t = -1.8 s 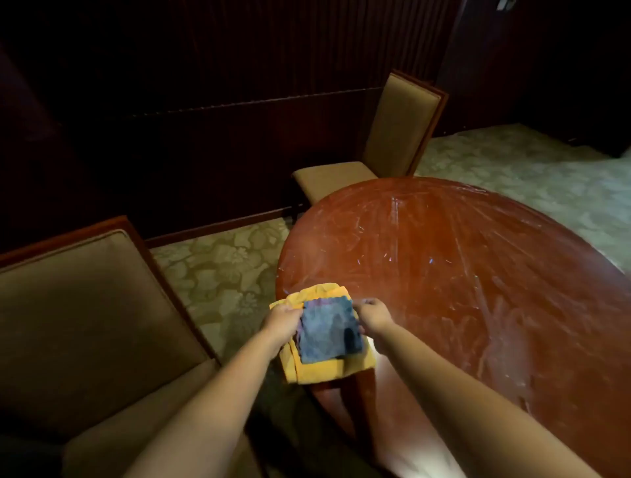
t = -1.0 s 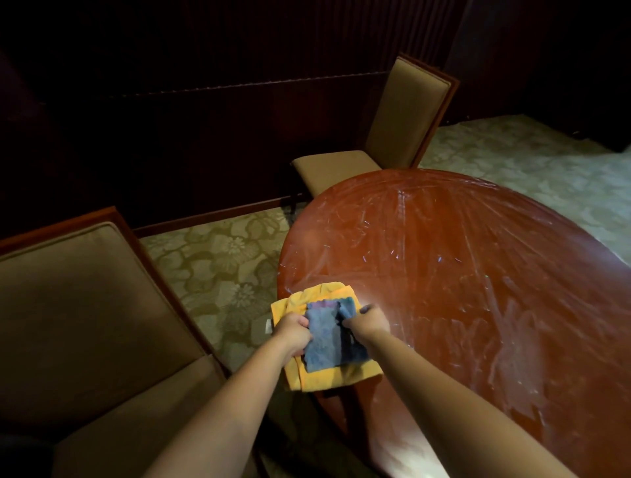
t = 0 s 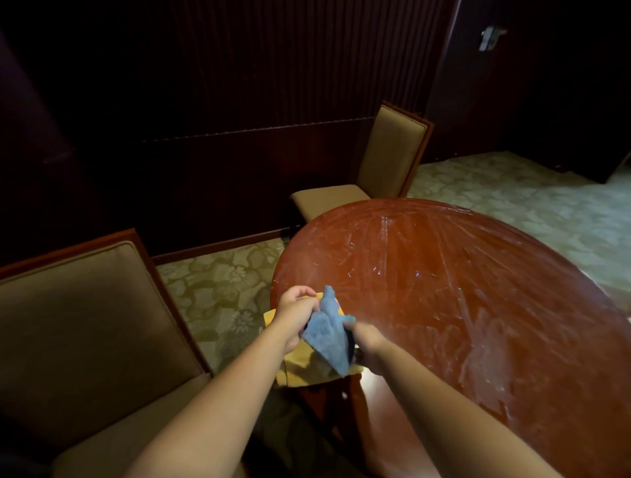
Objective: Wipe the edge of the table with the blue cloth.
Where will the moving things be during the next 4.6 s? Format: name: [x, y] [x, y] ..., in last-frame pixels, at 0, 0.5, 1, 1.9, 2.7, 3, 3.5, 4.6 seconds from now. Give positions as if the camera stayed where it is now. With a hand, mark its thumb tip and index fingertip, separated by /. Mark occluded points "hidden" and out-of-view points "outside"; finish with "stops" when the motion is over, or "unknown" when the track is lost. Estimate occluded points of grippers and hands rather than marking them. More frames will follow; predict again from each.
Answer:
blue cloth: [329, 333] [379, 311] [440, 317] [433, 393] [409, 390] [368, 408] [350, 418] [356, 417]
left hand: [313, 313]/[316, 299] [354, 296]/[353, 293] [423, 283]/[443, 313] [418, 390]/[416, 362] [384, 378]/[394, 368] [348, 391]/[362, 381] [338, 402]/[345, 394] [346, 408]/[349, 403]
right hand: [341, 326]/[336, 333] [401, 298]/[398, 300] [474, 286]/[445, 290] [470, 393]/[460, 374] [429, 389]/[436, 377] [389, 410]/[394, 399] [373, 426]/[372, 406] [374, 436]/[372, 425]

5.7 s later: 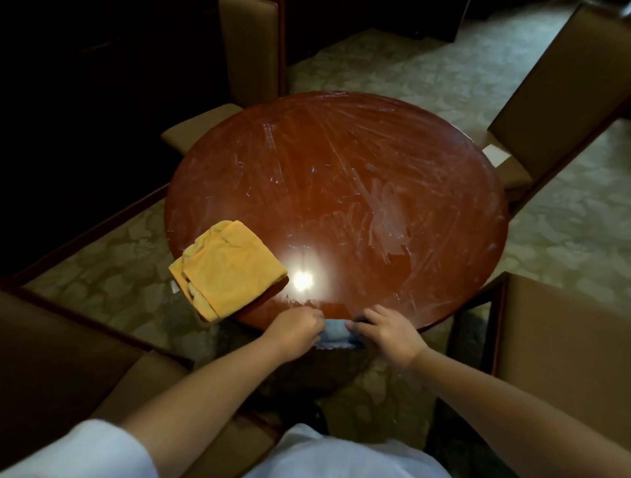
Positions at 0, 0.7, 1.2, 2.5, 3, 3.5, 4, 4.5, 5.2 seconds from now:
blue cloth: [336, 333] [347, 307] [310, 310] [311, 316] [320, 326] [322, 312] [324, 295] [326, 285] [328, 268]
left hand: [320, 330]/[319, 325] [334, 300]/[338, 292] [294, 308]/[299, 300] [296, 311]/[299, 306] [303, 318]/[308, 314] [303, 305]/[310, 302] [309, 290]/[313, 285] [308, 279]/[315, 274] [308, 263]/[311, 261]
right hand: [362, 347]/[349, 327] [364, 312]/[358, 295] [331, 323]/[324, 306] [334, 325]/[325, 305] [341, 331]/[332, 314] [347, 320]/[339, 302] [348, 305]/[337, 284] [347, 289]/[339, 276] [349, 285]/[344, 273]

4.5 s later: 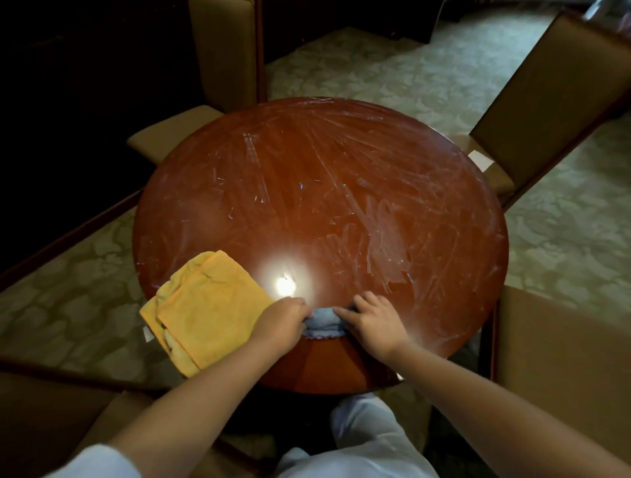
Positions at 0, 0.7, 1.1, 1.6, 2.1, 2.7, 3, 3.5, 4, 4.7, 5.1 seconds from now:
blue cloth: [324, 322] [325, 302] [319, 294] [321, 302] [344, 318] [370, 355] [376, 347] [395, 358] [397, 368] [413, 358] [419, 349]
left hand: [304, 317]/[311, 309] [303, 297]/[306, 295] [295, 291]/[299, 290] [298, 300]/[299, 297] [326, 313]/[329, 310] [352, 347]/[356, 343] [360, 342]/[361, 338] [379, 352]/[382, 347] [384, 345]/[392, 345] [404, 344]/[401, 339] [407, 327]/[405, 329]
right hand: [348, 327]/[338, 311] [349, 320]/[343, 307] [337, 295]/[331, 284] [348, 323]/[339, 303] [366, 327]/[358, 307] [392, 376]/[381, 351] [395, 356]/[384, 330] [414, 377]/[409, 350] [400, 391]/[412, 362] [422, 381]/[427, 363] [431, 365]/[434, 348]

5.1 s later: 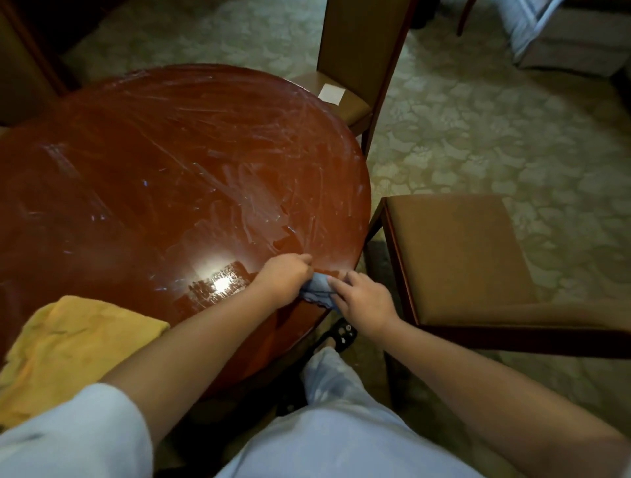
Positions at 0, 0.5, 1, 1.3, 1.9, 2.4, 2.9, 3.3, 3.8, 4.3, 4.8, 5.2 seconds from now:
blue cloth: [318, 290] [312, 308] [319, 287] [323, 291] [308, 289] [292, 274] [283, 260] [281, 268] [277, 257] [283, 257] [290, 266] [303, 276]
left hand: [299, 277]/[301, 279] [293, 296]/[292, 296] [300, 286]/[300, 281] [312, 290]/[306, 287] [283, 319]/[281, 307] [278, 273]/[277, 271] [266, 259]/[269, 255] [264, 266]/[264, 262] [259, 256]/[260, 256] [266, 271]/[264, 270] [270, 269]/[273, 266] [278, 305]/[280, 291]
right hand: [334, 298]/[332, 282] [323, 312]/[322, 300] [335, 286]/[323, 260] [341, 304]/[335, 280] [329, 295]/[321, 275] [311, 279]/[305, 263] [293, 254]/[286, 241] [297, 275]/[293, 260] [290, 254]/[285, 240] [298, 254]/[292, 241] [307, 278]/[306, 262] [320, 293]/[319, 272]

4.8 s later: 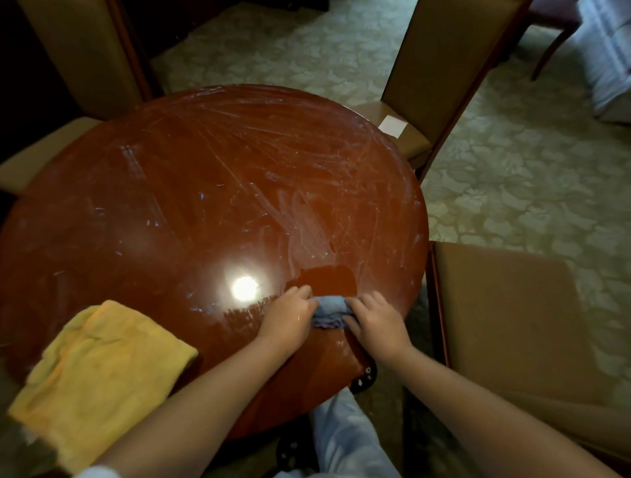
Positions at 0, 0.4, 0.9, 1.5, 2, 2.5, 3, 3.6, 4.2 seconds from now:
blue cloth: [330, 311] [342, 326] [351, 332] [356, 318] [361, 328] [373, 302] [391, 288] [397, 259] [401, 234]
left hand: [309, 311]/[312, 308] [310, 351]/[315, 337] [327, 336]/[329, 332] [340, 316]/[339, 309] [346, 322]/[347, 315] [350, 301]/[351, 294] [372, 286]/[368, 280] [382, 254]/[377, 250] [386, 232]/[379, 231]
right hand: [346, 327]/[348, 310] [358, 348]/[360, 325] [367, 352]/[369, 333] [371, 326]/[372, 311] [374, 332]/[377, 321] [384, 296]/[381, 283] [409, 302]/[406, 286] [418, 277]/[415, 260] [415, 234]/[407, 224]

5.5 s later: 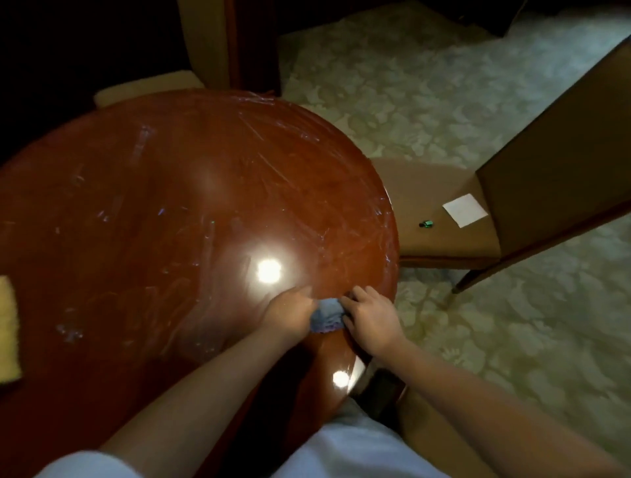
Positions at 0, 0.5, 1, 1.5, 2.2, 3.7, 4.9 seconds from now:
blue cloth: [327, 314] [302, 344] [245, 360] [198, 352] [199, 350] [288, 423] [338, 341]
left hand: [314, 309]/[311, 304] [282, 345]/[283, 334] [227, 367]/[225, 361] [177, 362]/[173, 355] [179, 362]/[182, 351] [281, 444]/[275, 433] [318, 357]/[325, 344]
right hand: [348, 331]/[346, 316] [323, 344]/[323, 336] [282, 355]/[276, 346] [224, 343]/[221, 334] [207, 341]/[204, 329] [294, 406]/[272, 396] [346, 333]/[333, 314]

